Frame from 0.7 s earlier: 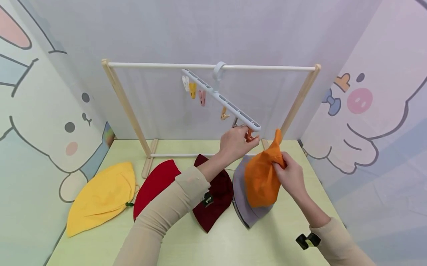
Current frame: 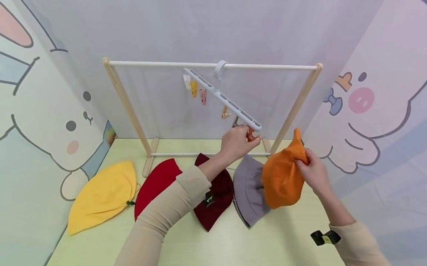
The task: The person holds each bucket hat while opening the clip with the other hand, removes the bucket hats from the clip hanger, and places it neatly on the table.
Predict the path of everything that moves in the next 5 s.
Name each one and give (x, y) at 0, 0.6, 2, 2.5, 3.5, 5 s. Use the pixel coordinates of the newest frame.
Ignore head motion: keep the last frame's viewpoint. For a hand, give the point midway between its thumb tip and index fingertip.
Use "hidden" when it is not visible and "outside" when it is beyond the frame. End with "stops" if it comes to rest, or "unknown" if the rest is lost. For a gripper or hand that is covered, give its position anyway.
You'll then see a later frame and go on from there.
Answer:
orange bucket hat: (283, 177) (297, 180) (295, 188) (298, 191) stops
right hand: (300, 157) (312, 157) (310, 164) (314, 168) (325, 176) (319, 183)

